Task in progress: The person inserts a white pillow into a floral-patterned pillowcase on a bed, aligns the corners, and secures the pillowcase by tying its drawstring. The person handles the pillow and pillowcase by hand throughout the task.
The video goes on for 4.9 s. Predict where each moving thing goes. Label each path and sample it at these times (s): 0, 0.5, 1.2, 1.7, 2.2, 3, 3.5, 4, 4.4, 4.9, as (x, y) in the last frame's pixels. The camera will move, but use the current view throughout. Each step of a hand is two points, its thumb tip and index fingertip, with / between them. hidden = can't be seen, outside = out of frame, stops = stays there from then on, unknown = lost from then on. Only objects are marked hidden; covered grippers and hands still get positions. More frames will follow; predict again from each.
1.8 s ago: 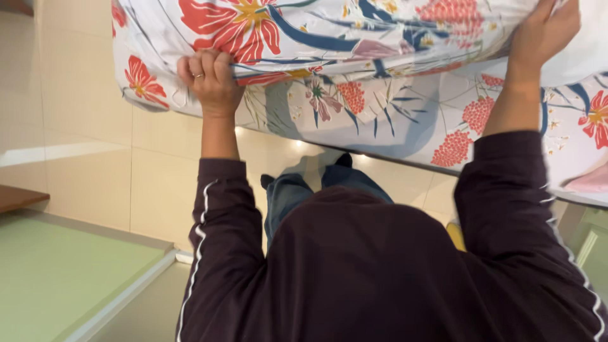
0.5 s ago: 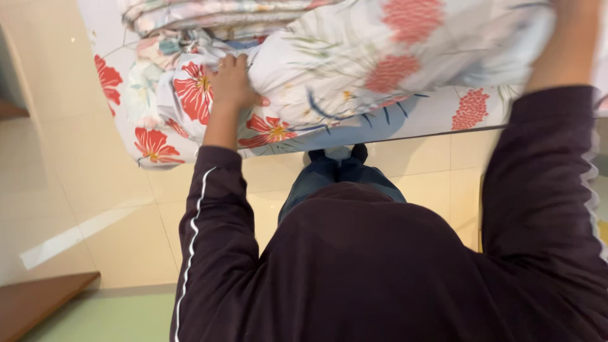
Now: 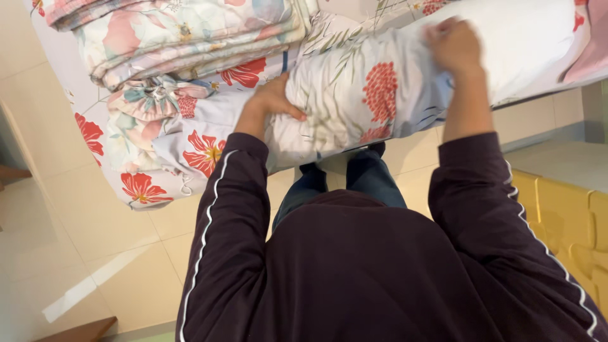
white bolster pillow: (518, 48) (526, 35) (445, 71) (489, 56) (478, 43) (462, 24) (345, 107) (351, 149) (332, 189) (321, 203)
floral drawstring pillowcase: (323, 105) (289, 66) (249, 131) (291, 122) (295, 97) (382, 134) (325, 177) (274, 157) (289, 137) (283, 149)
left hand: (300, 114)/(288, 68) (261, 92)/(255, 61) (302, 127)/(278, 96) (302, 113)/(276, 83) (284, 105)/(284, 94) (392, 60)/(392, 62) (302, 146)/(286, 135) (278, 169)/(277, 152) (293, 155)/(278, 145) (266, 180)/(264, 168)
right hand: (430, 36)/(443, 32) outside/(448, 2) (332, 93)/(348, 83) (435, 75)/(451, 72) (455, 29)/(456, 28) (489, 51)/(465, 40) (367, 89)/(355, 88) (333, 106)/(328, 107) (312, 134)/(313, 140) (311, 129)/(315, 130)

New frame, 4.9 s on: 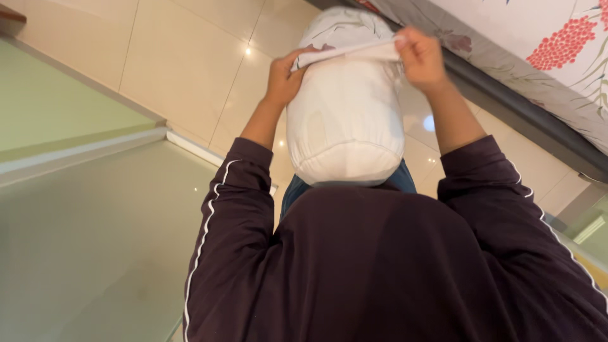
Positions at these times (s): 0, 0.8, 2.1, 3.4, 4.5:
white bolster pillow: (345, 122) (338, 144) (327, 141) (365, 113) (364, 58)
floral drawstring pillowcase: (347, 36) (332, 72) (356, 82) (368, 27) (347, 122)
left hand: (306, 60)/(312, 45) (345, 96)/(347, 86) (327, 102)/(324, 93) (356, 49)/(353, 32) (311, 24)/(316, 0)
right hand: (393, 35)/(393, 40) (356, 97)/(359, 85) (385, 85)/(384, 78) (387, 31)/(382, 21) (432, 22)/(437, 26)

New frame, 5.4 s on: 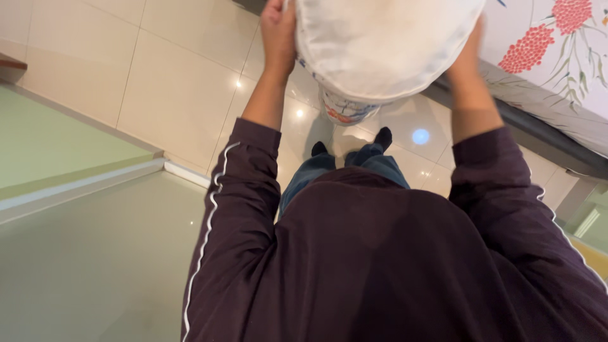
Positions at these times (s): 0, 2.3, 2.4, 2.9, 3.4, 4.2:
white bolster pillow: (388, 43) (347, 92) (347, 98) (376, 95) (383, 99) (345, 45)
floral drawstring pillowcase: (347, 108) (385, 78) (379, 83) (394, 28) (376, 39) (345, 79)
left hand: (292, 1)/(297, 4) (352, 58)/(330, 38) (350, 66)/(326, 47) (359, 49)/(352, 58) (323, 51)/(319, 37) (273, 28)/(280, 27)
right hand: (443, 21)/(453, 9) (411, 34)/(431, 16) (394, 64)/(416, 44) (419, 44)/(420, 45) (429, 54)/(430, 45) (433, 25)/(433, 2)

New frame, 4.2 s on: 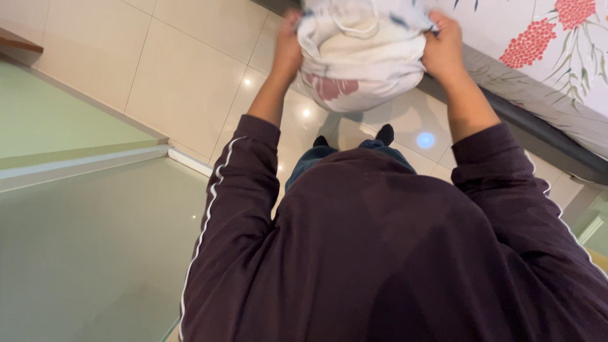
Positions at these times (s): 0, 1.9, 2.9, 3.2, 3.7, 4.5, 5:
floral drawstring pillowcase: (359, 76) (359, 100) (355, 114) (362, 111) (367, 107) (371, 102) (367, 110)
left hand: (292, 22)/(299, 21) (358, 87)/(364, 98) (357, 76)/(350, 80) (358, 66)/(352, 63) (371, 80)/(364, 81) (344, 47)/(352, 54) (369, 77)/(324, 32)
right hand: (449, 28)/(451, 5) outside (358, 56)/(357, 63) (370, 66)/(369, 71) (379, 70)/(382, 71) (426, 18)/(414, 38) (369, 82)/(361, 75)

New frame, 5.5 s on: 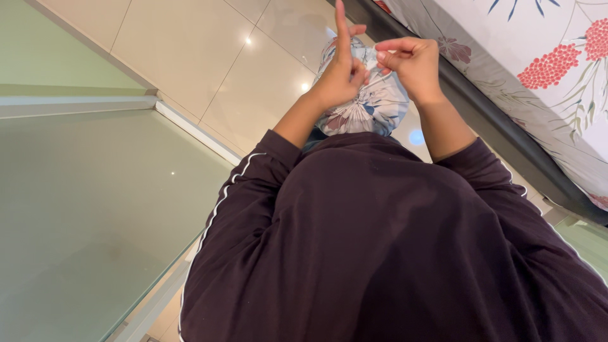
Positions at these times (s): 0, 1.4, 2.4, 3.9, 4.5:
floral drawstring pillowcase: (366, 100) (363, 97) (361, 78) (370, 83) (373, 86)
left hand: (358, 72)/(336, 7) (388, 13)/(379, 20) (355, 100)/(343, 79) (361, 95)/(361, 82) (368, 95)/(376, 84)
right hand: (380, 54)/(379, 47) (381, 53)/(374, 45) (352, 103)/(363, 85) (371, 90)/(375, 84) (383, 68)/(385, 33)

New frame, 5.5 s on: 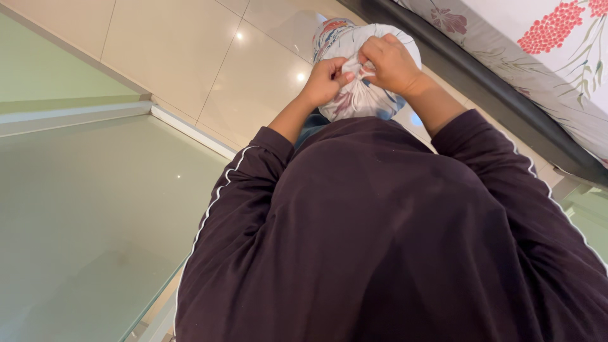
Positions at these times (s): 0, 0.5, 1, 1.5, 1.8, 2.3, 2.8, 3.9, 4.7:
left hand: (353, 76)/(354, 71) (349, 63)/(352, 63) (349, 56)/(354, 57) (352, 60)/(357, 58) (350, 54)/(354, 53) (351, 56)/(357, 53) (348, 60)/(355, 54) (357, 56)/(360, 53) (359, 58)/(361, 56)
right hand: (363, 75)/(363, 63) (364, 95)/(352, 75) (373, 77)/(356, 63) (363, 65)/(363, 59) (360, 57)/(362, 50) (360, 67)/(359, 60) (358, 64)/(366, 56) (370, 48)/(377, 42) (372, 43)/(370, 31)

